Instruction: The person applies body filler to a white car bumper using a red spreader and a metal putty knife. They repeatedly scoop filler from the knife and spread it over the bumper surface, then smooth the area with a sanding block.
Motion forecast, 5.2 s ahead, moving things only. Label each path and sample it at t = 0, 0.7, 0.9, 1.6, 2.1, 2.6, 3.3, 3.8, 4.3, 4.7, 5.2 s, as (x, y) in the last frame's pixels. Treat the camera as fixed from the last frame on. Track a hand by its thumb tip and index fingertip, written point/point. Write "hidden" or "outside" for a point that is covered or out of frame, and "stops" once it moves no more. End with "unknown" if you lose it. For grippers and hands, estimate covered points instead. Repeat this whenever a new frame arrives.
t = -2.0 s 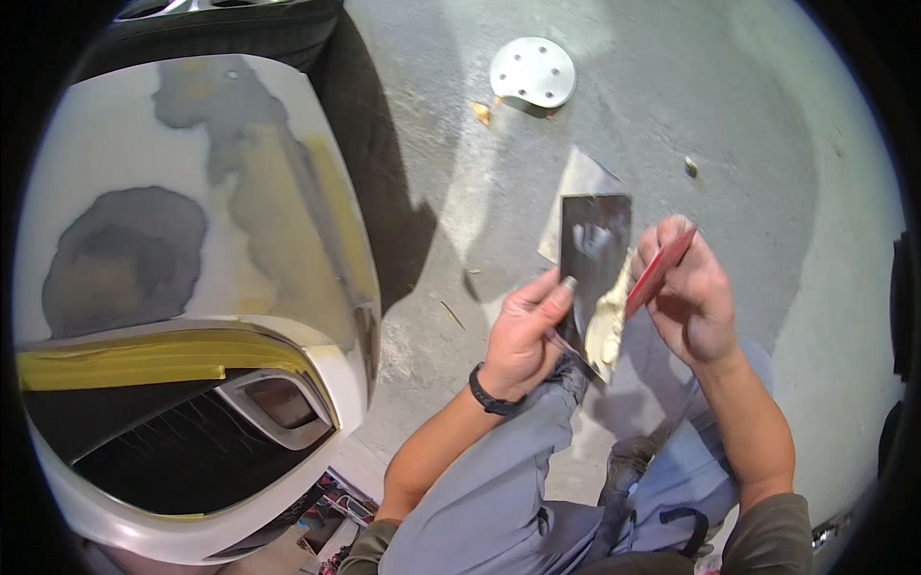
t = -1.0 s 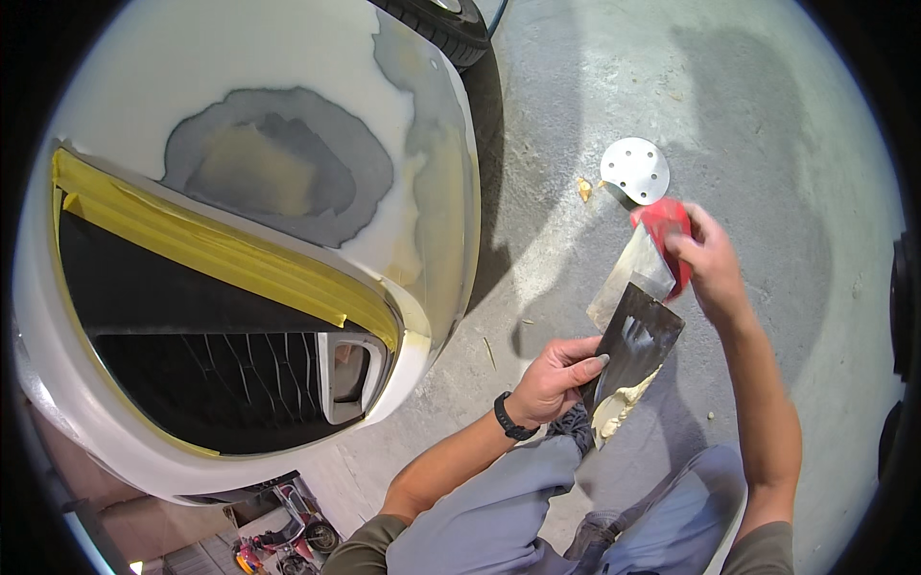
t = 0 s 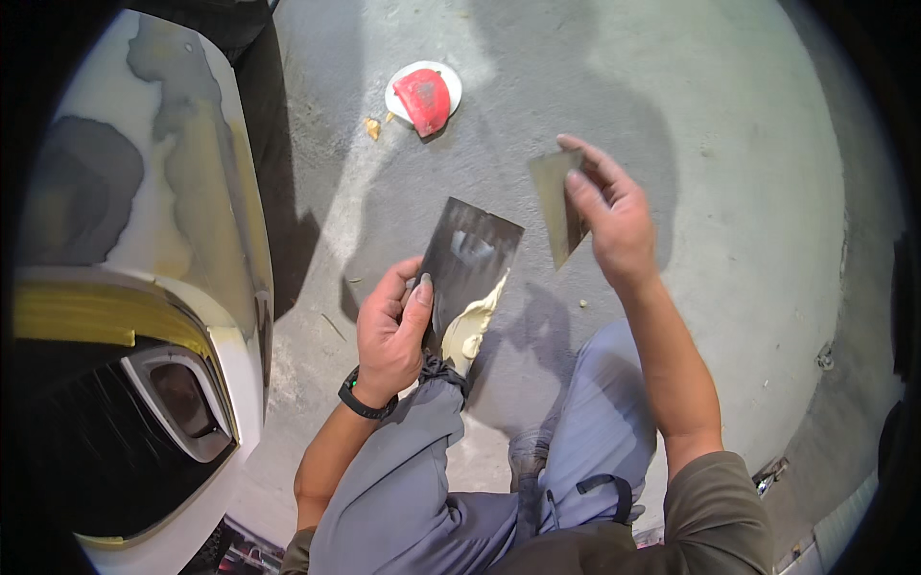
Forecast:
dark metal putty knife plate: (468, 280) (616, 363) outside hidden hidden (176, 28) (491, 280) (464, 343) (459, 360) (470, 362) (472, 368)
filler-stained grey metal spreader: (561, 204) (700, 418) (712, 546) (667, 565) (677, 518) (498, 72) (107, 136) (128, 161) (103, 159) (176, 172) (77, 157)
left hand: (428, 283)/(436, 252) (559, 387)/(548, 307) outside unknown
right hand: (567, 173)/(559, 144) (684, 492)/(704, 507) outside outside unknown

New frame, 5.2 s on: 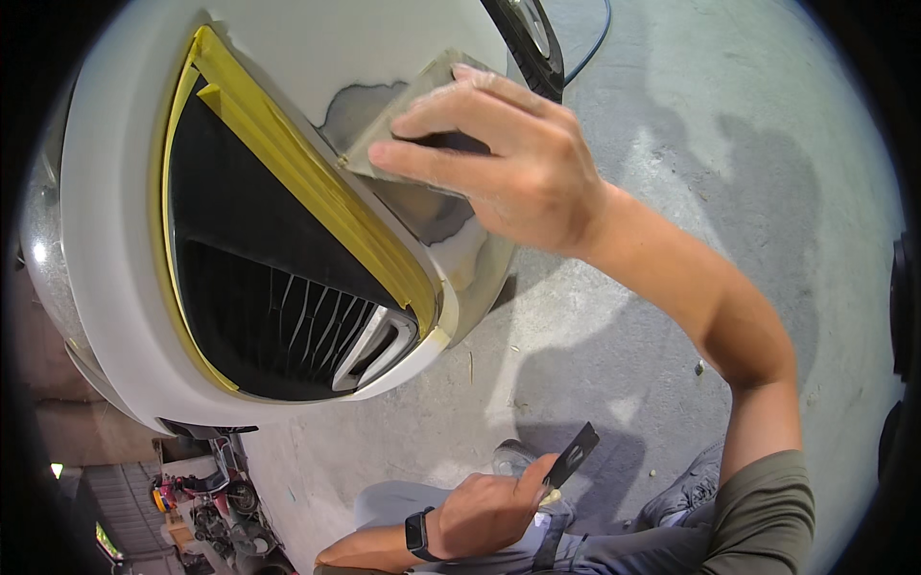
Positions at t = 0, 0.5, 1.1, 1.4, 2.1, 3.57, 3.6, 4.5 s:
dark metal putty knife plate: (570, 459) (563, 456) (562, 455) (445, 433) (419, 393) (410, 441) (408, 441) (424, 446)
filler-stained grey metal spreader: (420, 126) (396, 101) (489, 224) (566, 241) (545, 399) (375, 87) (379, 93) (499, 208)
left hand: (543, 495)/(550, 451) (536, 495)/(544, 449) (527, 490)/(538, 443) (428, 480)/(418, 416) (426, 457)/(369, 405) (412, 493)/(374, 434) (412, 493)/(372, 434) (425, 506)/(379, 445)
right hand: (443, 145)/(378, 155) (405, 119)/(348, 122) (495, 258)/(460, 259) (567, 269)/(545, 238) (566, 452)/(535, 456) (397, 86)/(303, 92) (401, 94)/(312, 100) (511, 219)/(461, 233)

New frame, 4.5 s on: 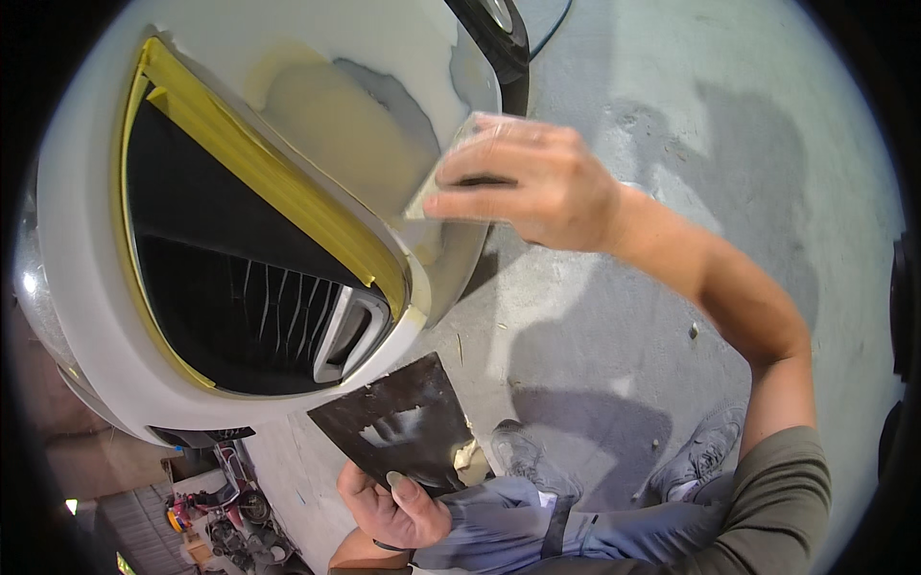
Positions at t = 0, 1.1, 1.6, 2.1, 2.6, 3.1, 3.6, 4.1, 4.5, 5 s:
dark metal putty knife plate: (406, 430) (422, 429) (426, 422) (423, 421) (432, 435) (426, 437) (431, 442) (434, 451) (433, 445) (433, 441)
filler-stained grey metal spreader: (458, 175) (451, 199) (353, 53) (403, 110) (466, 167) (318, 84) (429, 194) (409, 118) (299, 77) (410, 170)
left hand: (411, 492)/(361, 432) (421, 479)/(392, 431) (425, 480)/(389, 427) (420, 479)/(382, 424) (431, 490)/(391, 434) (424, 488)/(397, 435) (431, 496)/(392, 439) (433, 502)/(401, 445) (429, 501)/(399, 446) (431, 492)/(406, 437)
right hand: (473, 186)/(419, 205) (462, 234)/(422, 242) (415, 51)/(314, 72) (419, 124)/(358, 152) (477, 172)/(426, 189) (344, 74)/(270, 111) (445, 217)/(391, 224) (466, 124)/(388, 128) (337, 61)/(250, 97) (436, 183)/(376, 201)

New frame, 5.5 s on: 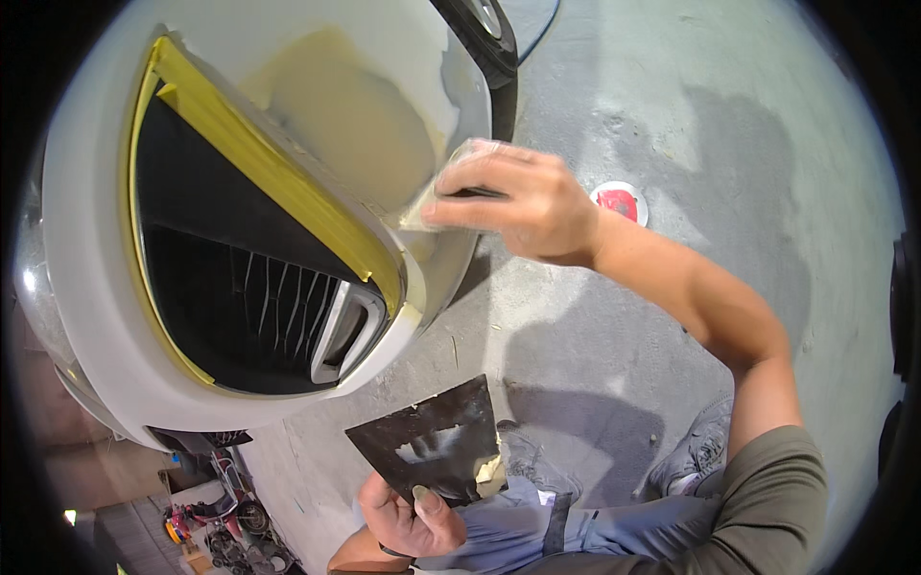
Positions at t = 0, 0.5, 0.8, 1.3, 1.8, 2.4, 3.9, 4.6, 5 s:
filler-stained grey metal spreader: (453, 191) (308, 66) (343, 118) (433, 199) (396, 113) (308, 90) (287, 59) (405, 178) (441, 213)
left hand: (431, 498)/(393, 441) (429, 491)/(406, 438) (428, 496)/(394, 439) (430, 499)/(379, 448) (431, 494)/(401, 439) (432, 488)/(399, 434) (439, 494)/(423, 443) (433, 505)/(385, 448) (435, 509)/(379, 453)
right hand: (473, 191)/(418, 209) (365, 52)/(252, 92) (394, 108)/(297, 140) (458, 209)/(402, 233) (458, 110)/(374, 117) (358, 80)/(268, 112) (345, 45)/(230, 78) (431, 193)/(369, 217) (460, 233)/(410, 248)

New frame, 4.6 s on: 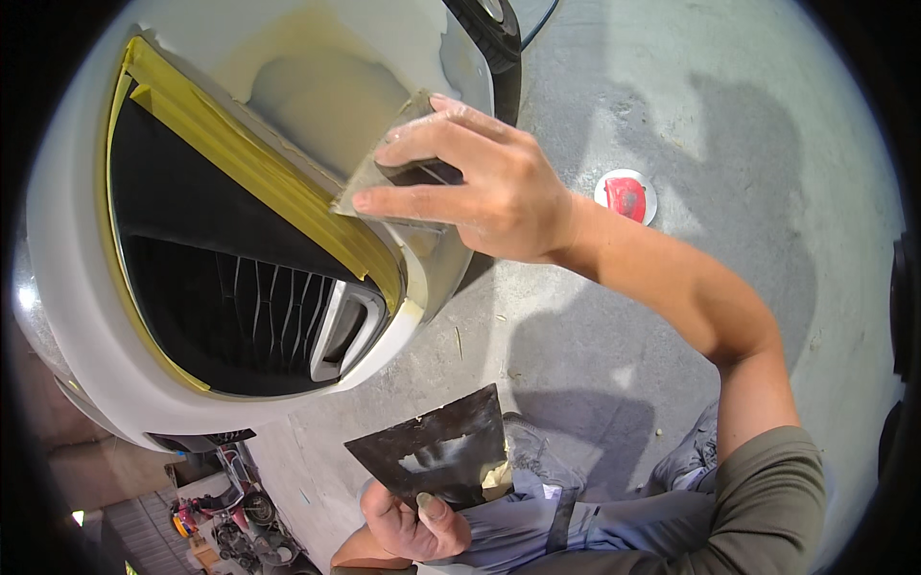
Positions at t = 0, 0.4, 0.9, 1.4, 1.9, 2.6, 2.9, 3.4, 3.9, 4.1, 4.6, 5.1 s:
dark metal putty knife plate: (436, 451) (433, 453) (409, 422) (423, 389) (446, 363) (429, 390) (390, 421) (399, 431) (424, 420) (430, 424) (434, 421) (438, 422)
filler-stained grey metal spreader: (403, 168) (443, 204) (551, 160) (517, 409) (523, 412) (517, 385) (505, 153) (473, 161) (383, 31) (284, 18) (358, 93) (329, 34)
left hand: (436, 508)/(387, 450) (438, 512)/(381, 455) (395, 475)/(378, 414) (397, 417)/(397, 361) (406, 417)/(394, 360) (401, 414)/(409, 359) (375, 449)/(371, 378) (372, 451)/(378, 391) (378, 444)/(392, 390) (385, 440)/(398, 385) (389, 439)/(403, 383) (391, 439)/(407, 384)
right hand: (431, 183)/(365, 211) (463, 226)/(410, 243) (567, 180)/(543, 91) (509, 406)/(483, 289) (529, 401)/(503, 339) (540, 442)/(506, 456) (521, 182)/(487, 172) (498, 184)/(456, 186) (398, 20)/outside outside (361, 106)/(304, 34) (352, 33)/outside

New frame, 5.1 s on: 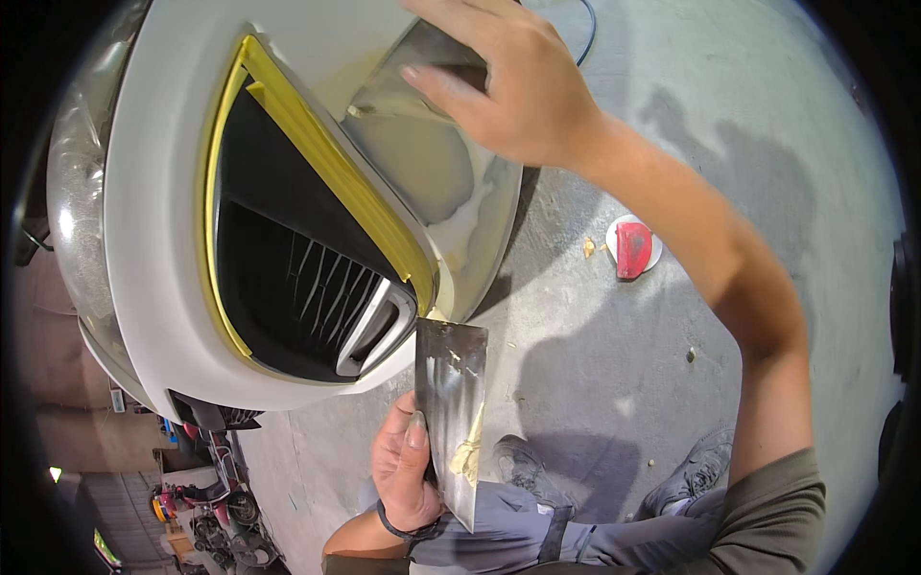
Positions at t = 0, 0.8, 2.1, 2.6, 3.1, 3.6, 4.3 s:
dark metal putty knife plate: (452, 411) (446, 419) (413, 415) (435, 388) (508, 336) (540, 296) (590, 254)
filler-stained grey metal spreader: (410, 79) (462, 214) (393, 73) (597, 160) (587, 380) (603, 369) (697, 344)
left hand: (410, 419)/(427, 378) (403, 433)/(422, 388) (378, 425)/(408, 383) (404, 427)/(403, 373) (474, 370)/(463, 320) (518, 328)/(533, 298) (570, 318)/(504, 251)
right hand: (428, 82)/(414, 7) (462, 214)/(423, 167) (414, 91)/(362, 84) (593, 142)/(580, 92) (583, 384)/(572, 332) (621, 434)/(589, 442) (707, 364)/(665, 382)

